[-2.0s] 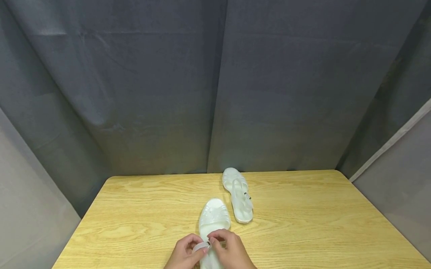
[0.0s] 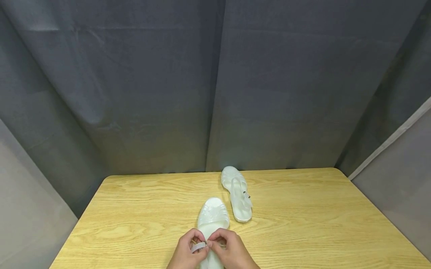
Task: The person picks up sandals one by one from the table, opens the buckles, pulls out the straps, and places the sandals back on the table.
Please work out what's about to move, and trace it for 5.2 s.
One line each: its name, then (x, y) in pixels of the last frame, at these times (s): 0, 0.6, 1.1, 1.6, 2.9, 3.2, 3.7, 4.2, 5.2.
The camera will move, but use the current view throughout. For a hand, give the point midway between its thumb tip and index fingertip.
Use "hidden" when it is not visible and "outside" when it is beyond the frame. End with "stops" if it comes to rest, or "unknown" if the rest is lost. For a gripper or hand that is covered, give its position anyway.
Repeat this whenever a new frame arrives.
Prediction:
white buckle sandal: (213, 232) (213, 233) (213, 234) (212, 234) (212, 234) (213, 235) (211, 234) (207, 225) (198, 203)
left hand: (214, 241) (215, 241) (208, 239) (207, 239) (209, 244) (208, 249) (208, 248) (205, 234) (199, 210)
right hand: (214, 239) (216, 239) (221, 234) (231, 225) (239, 227) (235, 239) (228, 241) (222, 229) (212, 205)

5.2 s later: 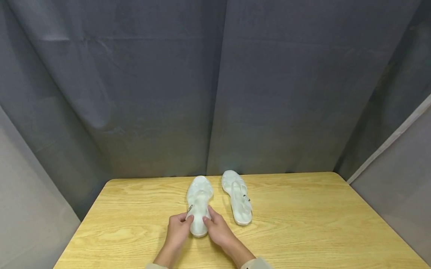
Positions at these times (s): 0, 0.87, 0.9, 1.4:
left hand: (200, 213) (200, 204) stops
right hand: (213, 208) (211, 200) stops

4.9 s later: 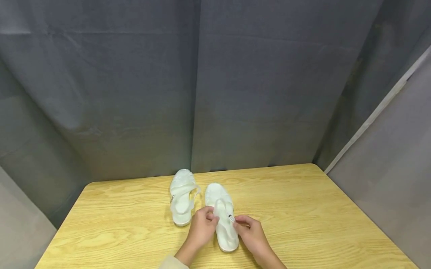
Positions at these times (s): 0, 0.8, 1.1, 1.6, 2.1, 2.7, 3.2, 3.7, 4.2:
white buckle sandal: (223, 216) (224, 229) (224, 233) stops
left hand: (223, 212) (224, 227) (224, 231) (224, 234) (224, 229) (239, 232) (241, 240) stops
right hand: (239, 218) (241, 231) (241, 237) (240, 240) (243, 238) (247, 245) stops

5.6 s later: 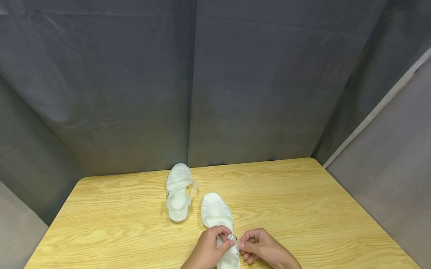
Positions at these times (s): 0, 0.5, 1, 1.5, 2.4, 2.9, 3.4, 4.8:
right hand: (244, 244) (244, 244) (244, 244) (243, 244) (241, 241) (244, 239) (241, 233) (236, 230)

